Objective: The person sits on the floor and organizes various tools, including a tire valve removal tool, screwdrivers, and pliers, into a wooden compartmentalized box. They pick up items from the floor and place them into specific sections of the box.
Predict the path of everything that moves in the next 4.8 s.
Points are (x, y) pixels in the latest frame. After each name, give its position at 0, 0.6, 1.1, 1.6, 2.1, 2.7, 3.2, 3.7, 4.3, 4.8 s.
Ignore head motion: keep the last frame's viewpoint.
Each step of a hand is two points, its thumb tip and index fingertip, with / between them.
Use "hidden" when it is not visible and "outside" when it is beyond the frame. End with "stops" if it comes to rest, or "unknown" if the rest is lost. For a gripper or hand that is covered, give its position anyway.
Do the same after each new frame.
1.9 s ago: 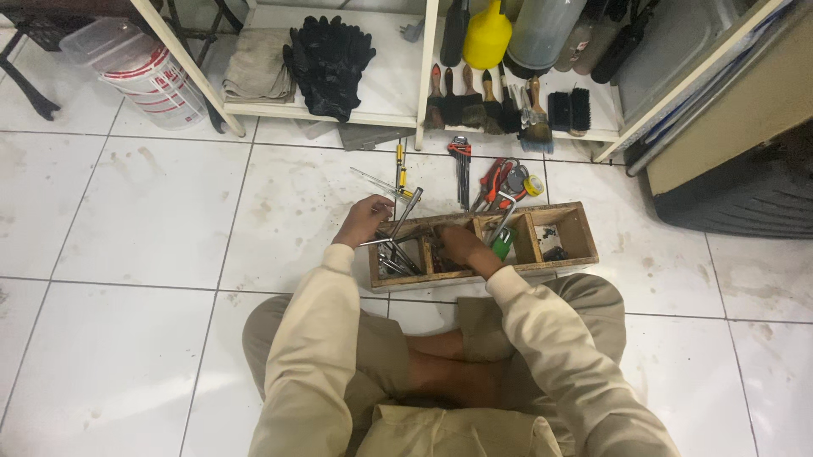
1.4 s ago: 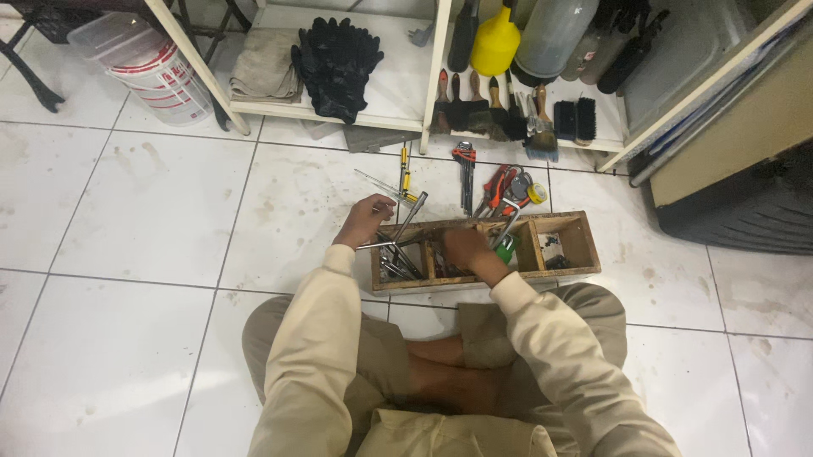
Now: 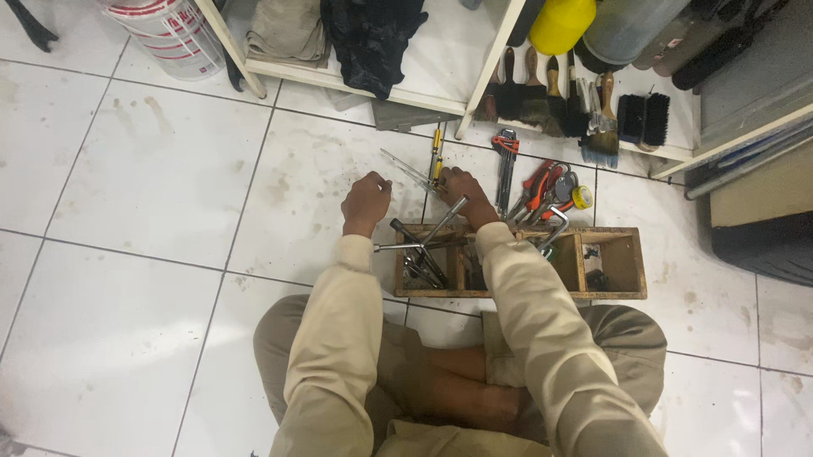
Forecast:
thin metal valve removal tool: (409, 170) (414, 189) (413, 183) (414, 184) (423, 180) (461, 207) (477, 247) (472, 252) (471, 265) (474, 262)
left hand: (385, 183)/(383, 184) (384, 183)/(381, 185) (388, 183)/(384, 184) (388, 185)/(383, 186) (384, 191)/(385, 188) (386, 210)/(393, 207) (400, 233)/(407, 233) (435, 249)/(434, 248) (458, 267)/(449, 272) (452, 267)/(464, 258)
right hand: (441, 191)/(443, 182) (437, 203)/(435, 188) (431, 180)/(430, 176) (432, 178)/(430, 176) (444, 177)/(442, 172) (469, 207)/(470, 198) (486, 251)/(489, 245) (479, 274)/(485, 269) (471, 277)/(473, 271) (472, 276)/(475, 264)

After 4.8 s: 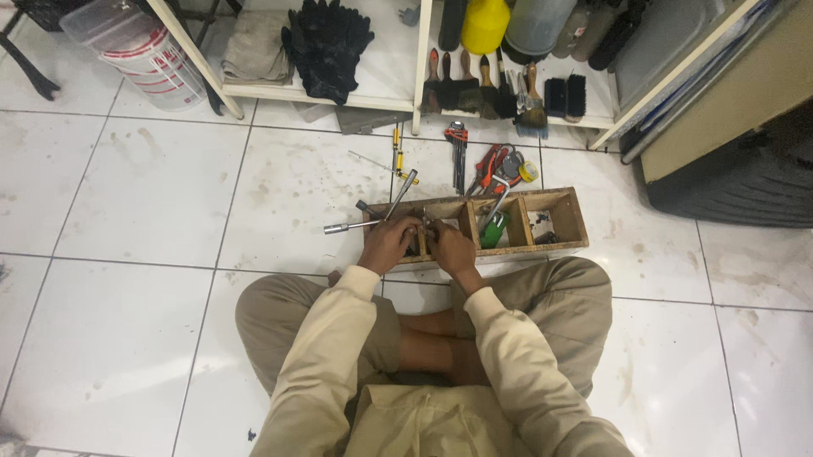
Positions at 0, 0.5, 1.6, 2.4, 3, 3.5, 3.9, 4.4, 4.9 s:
yellow and black handled screwdriver: (399, 160) (399, 160) (399, 160) (399, 160) (408, 173) (412, 164) (415, 165) (432, 177) (449, 199)
left hand: (409, 230)/(419, 221) (412, 231)/(418, 229) (412, 215)/(416, 213) (384, 208)/(376, 201) (387, 203)/(383, 198) (389, 198)/(387, 193) (390, 201)/(389, 196) (387, 205)/(390, 201) (388, 213)/(393, 209)
right hand: (430, 238)/(432, 229) (431, 234)/(435, 235) (435, 188)/(435, 189) (403, 180)/(399, 161) (405, 183)/(410, 177) (408, 167)/(411, 158) (412, 163)/(416, 163) (428, 179)/(432, 177) (441, 196)/(445, 192)

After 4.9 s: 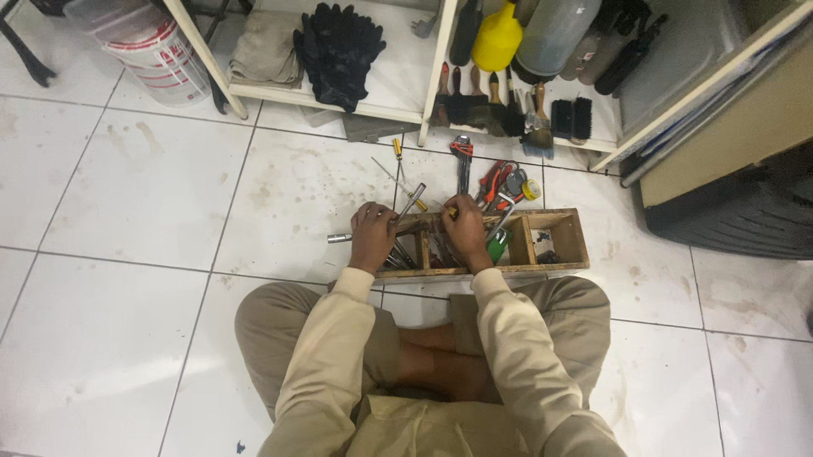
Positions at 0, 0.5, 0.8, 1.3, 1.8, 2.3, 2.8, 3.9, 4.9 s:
yellow and black handled screwdriver: (451, 212) (450, 205) (455, 211) (457, 255) (458, 258) (458, 259) (458, 250) (493, 224) (480, 206)
left hand: (391, 224)/(396, 219) (395, 246)/(392, 218) (398, 254)/(388, 225) (415, 272)/(406, 264) (420, 275)/(408, 264) (418, 284)/(412, 265) (414, 272)/(408, 261) stops
right hand: (444, 209)/(447, 205) (446, 210)/(449, 201) (454, 213)/(462, 208) (456, 262)/(463, 252) (456, 263)/(463, 256) (455, 265)/(463, 259) (456, 256)/(465, 248) (508, 221)/(506, 219) (485, 197)/(481, 204)

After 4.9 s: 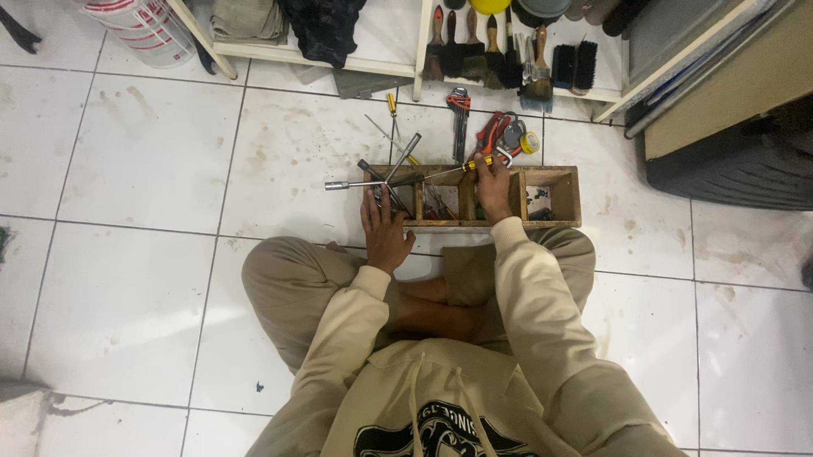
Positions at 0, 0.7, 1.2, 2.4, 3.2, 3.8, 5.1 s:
yellow and black handled screwdriver: (473, 164) (470, 117) (450, 99) (447, 195) (436, 210) stops
left hand: (409, 232)/(404, 217) (409, 230)/(404, 217) (411, 229)/(403, 218) (409, 231)/(405, 217) (410, 235)/(403, 217) (410, 234)/(404, 218) (415, 225)/(417, 209)
right hand: (478, 154)/(473, 161) (479, 103)/(472, 112) (449, 79)/(448, 94) (443, 202)/(446, 191) (449, 190)/(446, 192) (483, 174)/(481, 163) (406, 151)/(406, 143)

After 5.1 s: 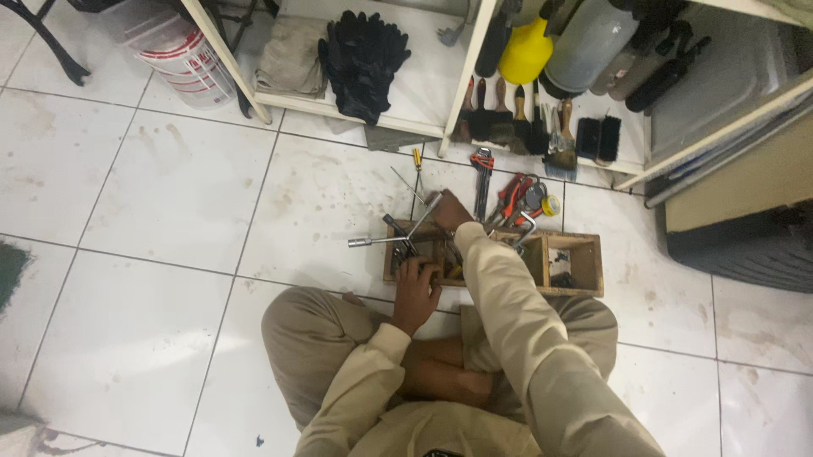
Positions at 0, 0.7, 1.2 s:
yellow and black handled screwdriver: (428, 204) (431, 212) (448, 201)
left hand: (435, 285)/(438, 269) (421, 259)/(413, 238) (422, 261)/(415, 240)
right hand: (427, 207)/(428, 198) (432, 217)/(439, 207) (448, 202)/(451, 201)

